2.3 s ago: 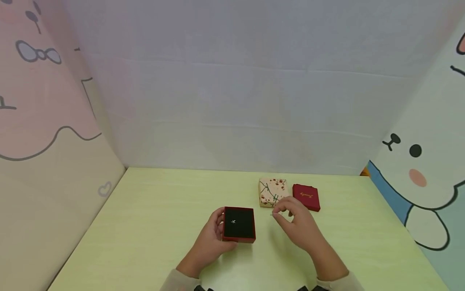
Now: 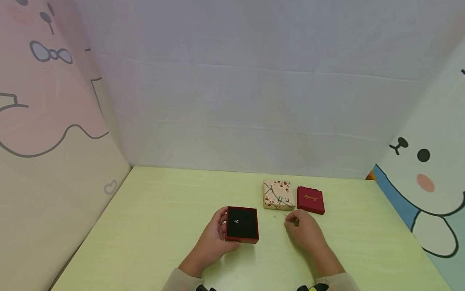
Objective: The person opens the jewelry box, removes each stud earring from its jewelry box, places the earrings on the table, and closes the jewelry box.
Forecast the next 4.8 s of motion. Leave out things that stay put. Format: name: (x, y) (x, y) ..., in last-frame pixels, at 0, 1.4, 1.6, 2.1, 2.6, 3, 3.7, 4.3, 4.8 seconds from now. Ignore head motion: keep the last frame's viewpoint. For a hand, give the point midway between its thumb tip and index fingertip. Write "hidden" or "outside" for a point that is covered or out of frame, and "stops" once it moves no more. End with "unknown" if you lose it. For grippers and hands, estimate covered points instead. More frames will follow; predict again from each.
right hand: (286, 223) (249, 215) (245, 218) (236, 222) (234, 222) (234, 224) stops

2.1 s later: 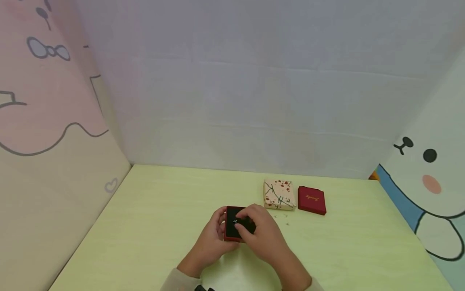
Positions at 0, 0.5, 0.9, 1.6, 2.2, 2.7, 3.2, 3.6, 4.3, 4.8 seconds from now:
small silver stud earring: (235, 221) (236, 222) (236, 223) (235, 223) (236, 224) (237, 224) (240, 222) (249, 216) (277, 208) (278, 216)
right hand: (235, 223) (233, 223) (234, 225) (234, 226) (236, 226) (236, 227) (239, 225) (249, 218) (276, 209) (278, 218)

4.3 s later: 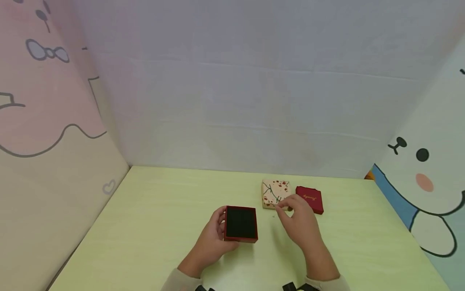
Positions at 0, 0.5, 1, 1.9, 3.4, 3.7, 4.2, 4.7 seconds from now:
small silver stud earring: (275, 207) (276, 215) (274, 221) stops
right hand: (274, 209) (277, 217) (274, 223) (273, 221) (301, 196) stops

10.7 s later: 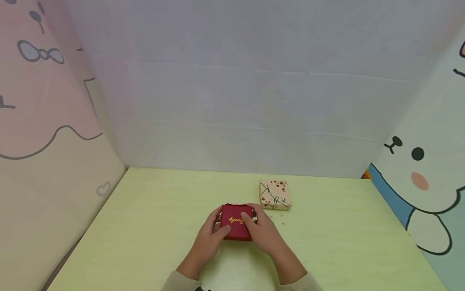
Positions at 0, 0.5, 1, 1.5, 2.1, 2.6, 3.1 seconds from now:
red jewelry box base with black insert: (237, 238) (235, 234) (235, 235) (235, 217) (235, 206) stops
red box lid with gold lettering: (237, 221) (235, 218) (235, 218) (235, 203) (237, 192) stops
left hand: (225, 214) (223, 212) (225, 214) (230, 203) (233, 196) stops
right hand: (241, 210) (240, 216) (240, 218) (237, 203) (240, 197) stops

